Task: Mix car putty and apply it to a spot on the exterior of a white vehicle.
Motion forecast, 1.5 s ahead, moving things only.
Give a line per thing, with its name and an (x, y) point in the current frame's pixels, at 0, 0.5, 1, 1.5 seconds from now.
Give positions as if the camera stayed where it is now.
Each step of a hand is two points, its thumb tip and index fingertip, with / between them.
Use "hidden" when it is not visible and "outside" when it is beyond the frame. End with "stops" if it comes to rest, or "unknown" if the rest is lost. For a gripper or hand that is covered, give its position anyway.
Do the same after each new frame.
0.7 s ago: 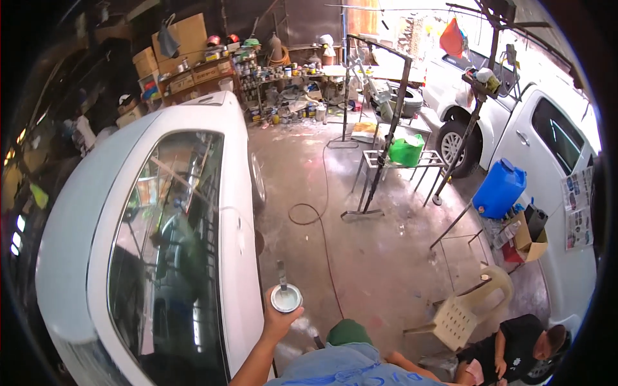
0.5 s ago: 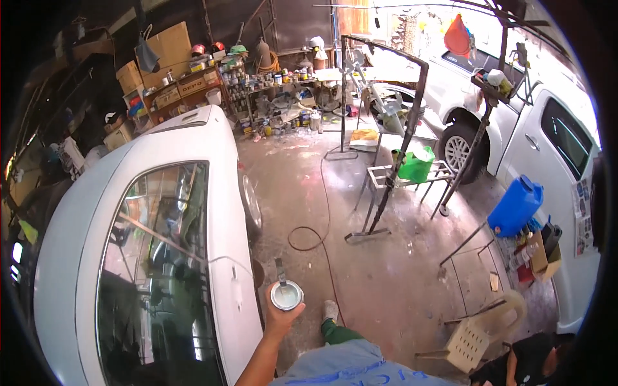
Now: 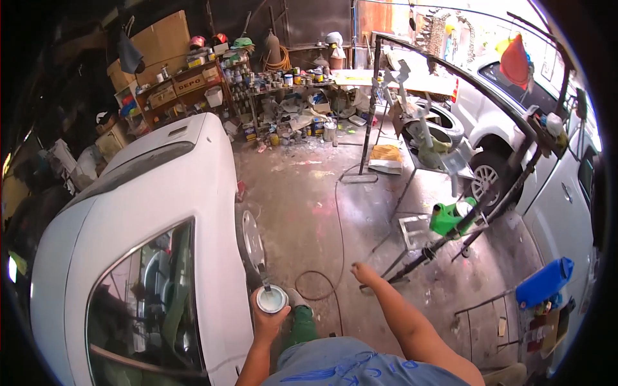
open putty can with scraper: (271, 300) (275, 178) (304, 126) (317, 98)
left hand: (289, 307)/(266, 288) (288, 185)/(274, 171) (312, 131)/(301, 122) (321, 102)/(315, 94)
right hand: (353, 274)/(356, 270) (370, 309)/(373, 310) (354, 190)/(358, 194) (353, 165)/(357, 167)

